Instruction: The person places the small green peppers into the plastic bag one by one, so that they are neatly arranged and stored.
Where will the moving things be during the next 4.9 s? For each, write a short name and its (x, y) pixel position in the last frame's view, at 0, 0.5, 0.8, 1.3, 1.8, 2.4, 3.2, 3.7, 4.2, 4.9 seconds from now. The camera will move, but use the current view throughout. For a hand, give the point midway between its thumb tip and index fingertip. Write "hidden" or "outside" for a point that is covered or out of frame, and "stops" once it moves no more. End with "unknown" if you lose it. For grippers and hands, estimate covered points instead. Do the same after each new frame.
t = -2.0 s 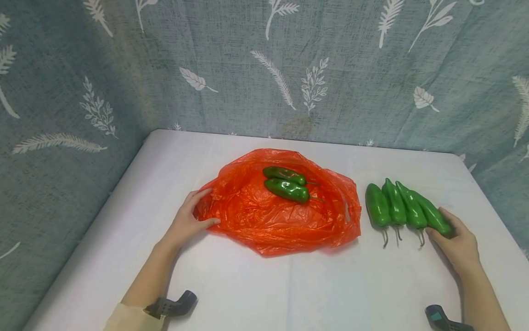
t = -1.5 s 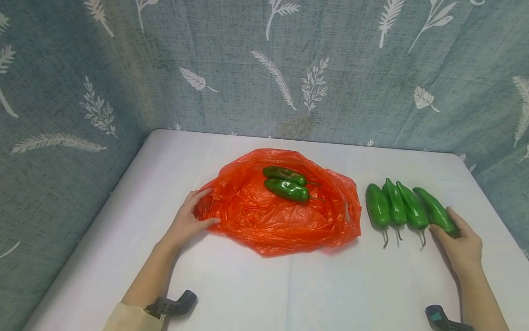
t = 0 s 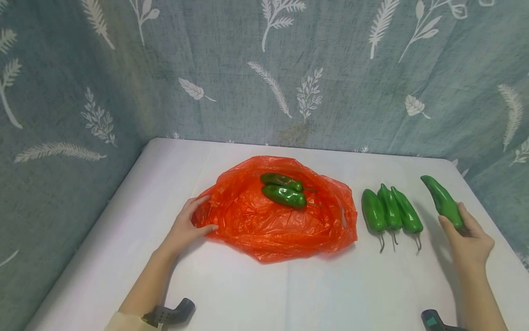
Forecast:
long green pepper: (442, 200) (428, 195) (422, 194) (422, 190) (406, 186) (375, 183) (341, 185) (320, 188) (298, 194) (284, 204)
right hand: (442, 210) (429, 205) (424, 205) (424, 203) (410, 198) (378, 193) (344, 194) (324, 195) (300, 198) (284, 207)

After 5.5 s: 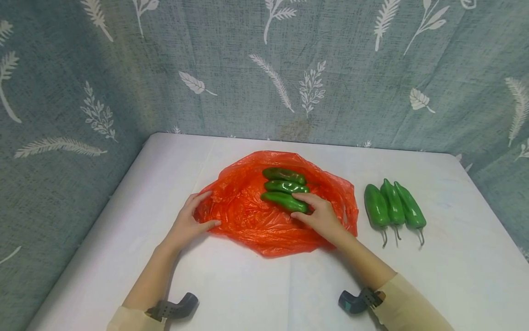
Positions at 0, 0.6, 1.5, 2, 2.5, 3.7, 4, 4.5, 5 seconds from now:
right hand: (284, 204) (289, 202) (295, 199) (304, 197) (321, 195) (369, 193) (383, 194) (402, 199) (417, 202)

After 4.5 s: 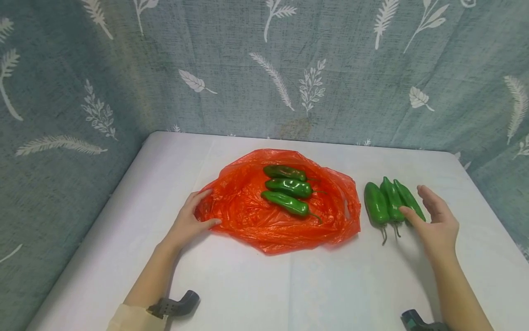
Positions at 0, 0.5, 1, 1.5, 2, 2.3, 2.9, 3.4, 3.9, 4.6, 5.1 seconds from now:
ridged green pepper: (410, 201) (410, 201) (410, 201) (410, 201) (412, 203) (411, 203) (416, 203) (419, 201) (424, 196) (420, 191) (410, 189)
right hand: (402, 197) (417, 200) (415, 204) (408, 207) (407, 209) (407, 209) (415, 209) (418, 208) (424, 204) (420, 199) (411, 198)

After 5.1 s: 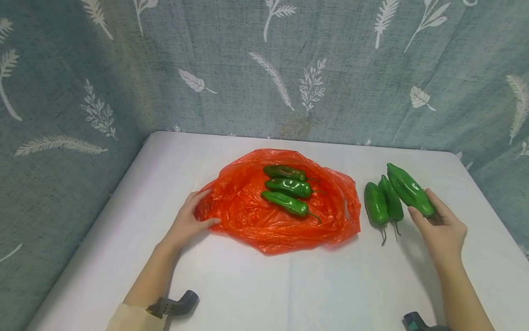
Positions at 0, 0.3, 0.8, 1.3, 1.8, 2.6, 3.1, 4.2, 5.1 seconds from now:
ridged green pepper: (410, 189) (402, 190) (384, 189) (364, 186) (336, 187) (296, 194) (278, 204) (270, 212) (273, 211)
right hand: (411, 198) (403, 199) (386, 196) (367, 193) (341, 194) (299, 198) (280, 207) (272, 214) (282, 206)

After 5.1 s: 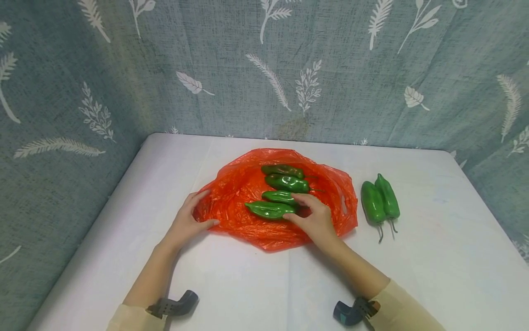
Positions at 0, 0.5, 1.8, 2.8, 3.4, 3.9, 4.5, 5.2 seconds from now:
right hand: (280, 205) (288, 200) (324, 191) (358, 189) (384, 186) (401, 187) (397, 192) (387, 198)

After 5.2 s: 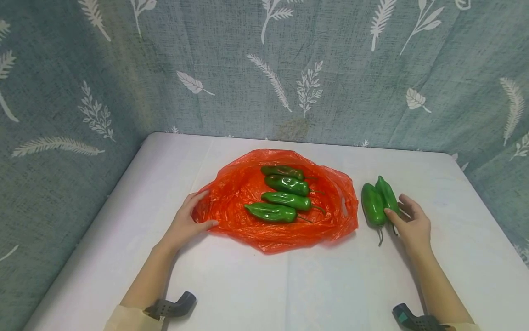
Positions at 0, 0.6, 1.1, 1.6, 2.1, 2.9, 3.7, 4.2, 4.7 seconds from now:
pointed green pepper: (388, 198) (390, 197) (394, 197) (396, 196) (399, 191) (395, 185) (380, 175) (365, 171) (349, 170)
right hand: (387, 200) (388, 204) (394, 203) (397, 202) (401, 198) (397, 194) (382, 184) (368, 180) (353, 178)

